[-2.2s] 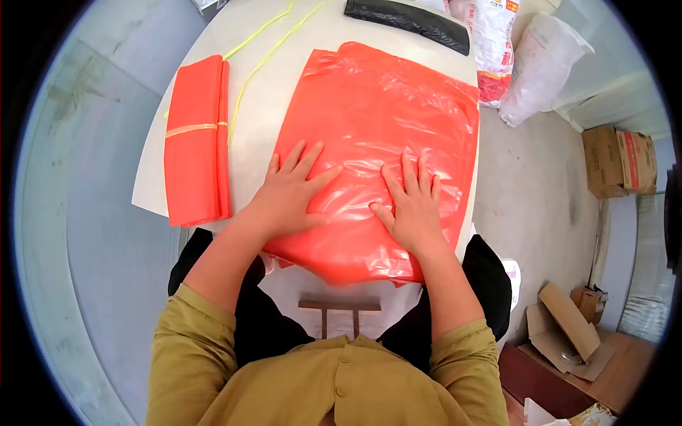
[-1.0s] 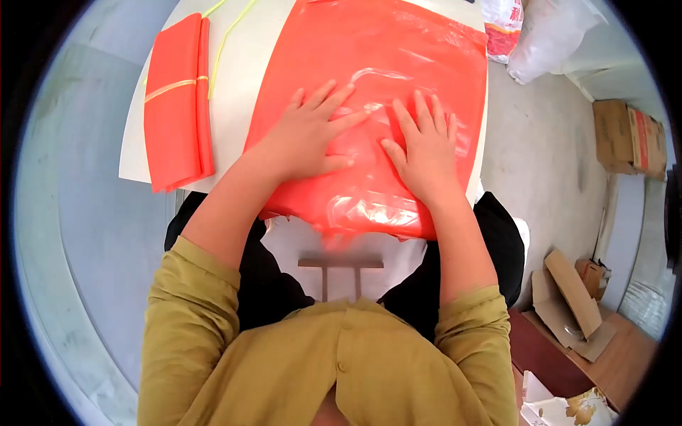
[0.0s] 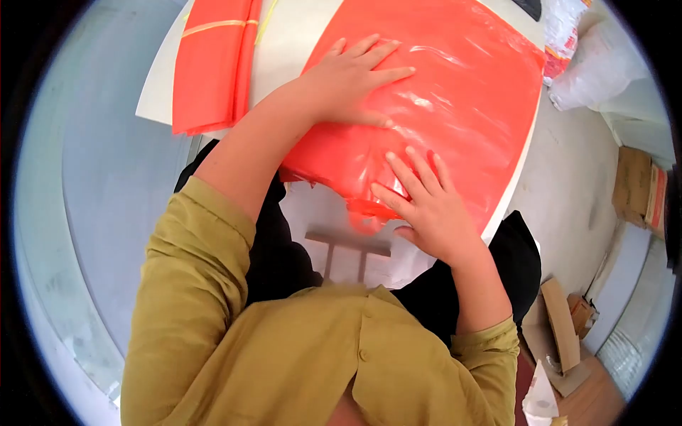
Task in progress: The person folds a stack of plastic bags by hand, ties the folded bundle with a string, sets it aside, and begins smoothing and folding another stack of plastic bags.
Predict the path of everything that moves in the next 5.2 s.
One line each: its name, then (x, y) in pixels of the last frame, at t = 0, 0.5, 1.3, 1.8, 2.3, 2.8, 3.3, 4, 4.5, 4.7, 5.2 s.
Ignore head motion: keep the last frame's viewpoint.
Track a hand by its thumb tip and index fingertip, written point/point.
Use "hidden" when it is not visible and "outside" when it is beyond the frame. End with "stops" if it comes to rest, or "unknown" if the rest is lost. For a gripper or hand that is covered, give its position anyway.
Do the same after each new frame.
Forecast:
left hand: (375, 115)/(411, 68) (374, 114)/(410, 67) (375, 115)/(410, 68) (376, 107)/(398, 67) (306, 87)/(303, 70) (300, 95)/(302, 79) (287, 87)/(288, 72) (291, 103)/(295, 66) (277, 118)/(286, 51) (275, 120)/(287, 53) (295, 90)/(300, 74)
right hand: (401, 223)/(374, 186) (388, 208)/(355, 189) (383, 210)/(350, 199) (386, 210)/(381, 171) (420, 174)/(405, 164) (429, 168)/(408, 164) (434, 167)/(413, 152) (441, 164)/(415, 150) (441, 165)/(416, 149) (438, 169)/(415, 150) (444, 168)/(419, 148)

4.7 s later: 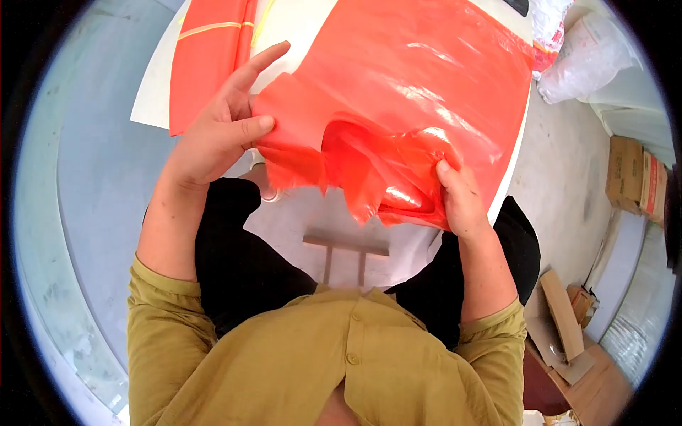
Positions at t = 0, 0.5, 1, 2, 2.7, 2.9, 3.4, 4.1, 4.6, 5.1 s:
thin stack of red plastic bags: (407, 101) (409, 100) (414, 95) (417, 91) (420, 89) (420, 90) (421, 90) (417, 93) (403, 107) (400, 105)
left hand: (278, 116)/(286, 52) (295, 88)/(297, 73) (296, 66)/(308, 71) (318, 61)/(331, 73) (333, 43)/(344, 52) (336, 39)/(350, 47) (332, 43)/(340, 52) (315, 59)/(326, 60) (276, 154)/(272, 95) (258, 180)/(263, 111)
right hand: (437, 162)/(413, 145) (443, 160)/(417, 142) (448, 160)/(422, 140) (463, 150)/(438, 125) (471, 148)/(444, 126) (470, 149)/(444, 126) (473, 150)/(441, 128) (460, 161)/(435, 134) (382, 224)/(366, 189) (383, 214)/(373, 187)

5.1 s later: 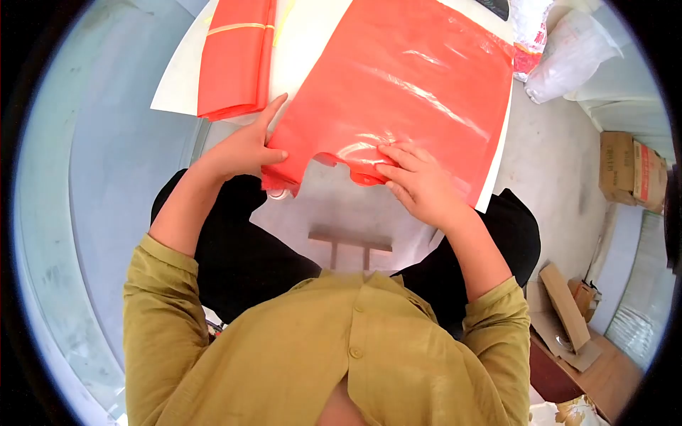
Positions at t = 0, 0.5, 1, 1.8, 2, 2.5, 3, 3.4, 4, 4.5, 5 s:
thin stack of red plastic bags: (400, 98) (397, 102) (395, 103) (405, 98) (409, 96) (408, 98) (408, 99) (412, 96) (421, 100) (413, 102) (408, 98)
left hand: (279, 156)/(284, 100) (282, 174)/(274, 114) (270, 179)/(269, 130) (332, 145)/(339, 114) (352, 158)/(368, 135) (357, 160)/(376, 146) (347, 190)/(379, 158) (363, 171)/(384, 162) (366, 156)/(379, 142) (350, 172)/(383, 164) (354, 178)/(370, 170)
right hand: (390, 187)/(380, 162) (391, 162)/(389, 134) (279, 224)/(264, 198) (374, 155)/(387, 125) (383, 155)/(396, 130) (382, 206)/(380, 203) (385, 202)/(379, 185) (438, 204)/(431, 199) (469, 194)/(486, 182) (437, 239)/(457, 215) (428, 150)/(412, 142)

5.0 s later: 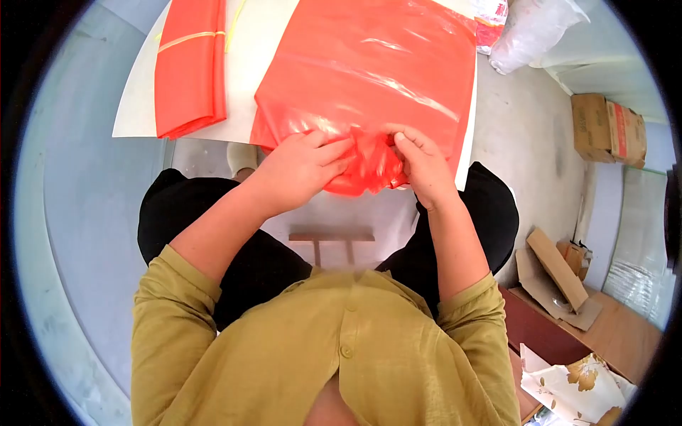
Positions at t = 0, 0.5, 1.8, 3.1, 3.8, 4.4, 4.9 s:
thin stack of red plastic bags: (370, 85) (366, 85) (372, 84) (378, 77) (381, 80) (381, 74) (388, 71)
left hand: (324, 177)/(340, 165) (319, 182)/(323, 176) (347, 152)/(343, 142) (309, 113)/(303, 102) (307, 115)/(302, 101) (283, 122)/(305, 98) (286, 95)/(291, 81)
right hand: (397, 136)/(380, 130) (366, 149)/(363, 137) (404, 142)/(399, 131) (409, 122)/(404, 123) (412, 145)/(411, 124) (427, 148)/(411, 119) (452, 131)/(447, 120)

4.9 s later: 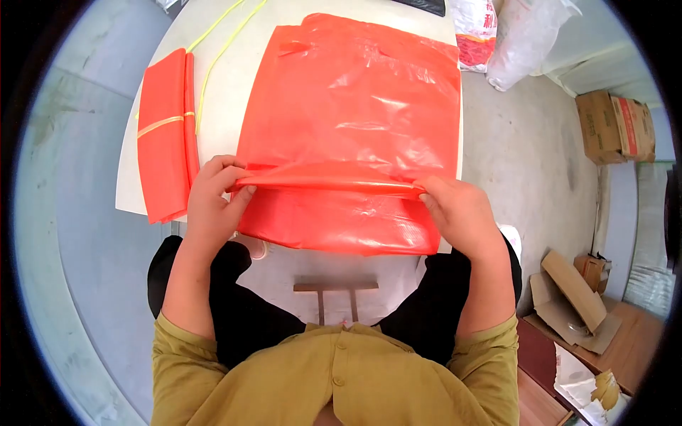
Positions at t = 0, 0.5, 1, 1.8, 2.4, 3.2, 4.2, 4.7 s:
thin stack of red plastic bags: (346, 144) (358, 144) (356, 151) (352, 146) (351, 144) (352, 146) (358, 143) (370, 140)
left hand: (248, 186)/(249, 171) (253, 152)/(255, 155) (254, 177)/(258, 157) (256, 152)/(256, 147) (254, 151)/(251, 146) (308, 205)/(327, 164) (327, 180)/(347, 149) (315, 171)/(347, 144)
right hand: (427, 198)/(421, 186) (450, 200)/(448, 189) (452, 185)/(445, 174) (445, 156)/(436, 147) (441, 153)/(434, 139) (392, 202)/(387, 162) (404, 185)/(383, 157) (446, 189)/(448, 145)

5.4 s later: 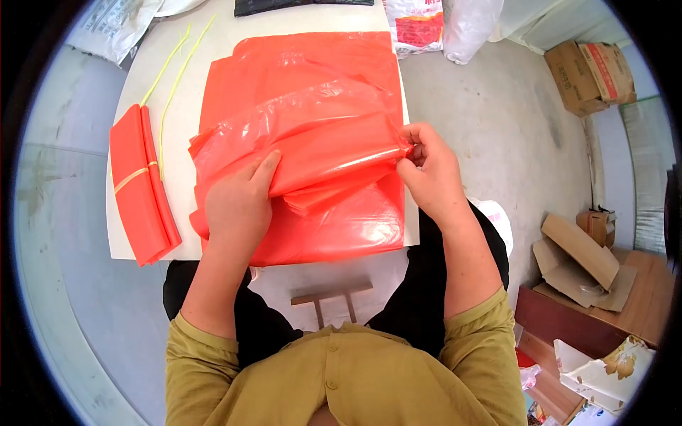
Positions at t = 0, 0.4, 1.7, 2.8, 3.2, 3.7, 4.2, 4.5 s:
thin stack of red plastic bags: (302, 146) (301, 145) (287, 158) (287, 161) (279, 181) (260, 286) (189, 13) (281, 173)
left hand: (257, 184)/(273, 153) (251, 188)/(275, 152) (266, 198)/(277, 172) (247, 199)/(233, 185) (211, 204)/(203, 196) (64, 293)/(59, 313) unknown
right hand: (398, 161)/(402, 128) (387, 165)/(391, 123) (334, 189)/(314, 161) (341, 171)/(336, 148) (351, 185)/(354, 169) (422, 220)/(405, 185) (496, 20)/outside (358, 218)/(344, 207)

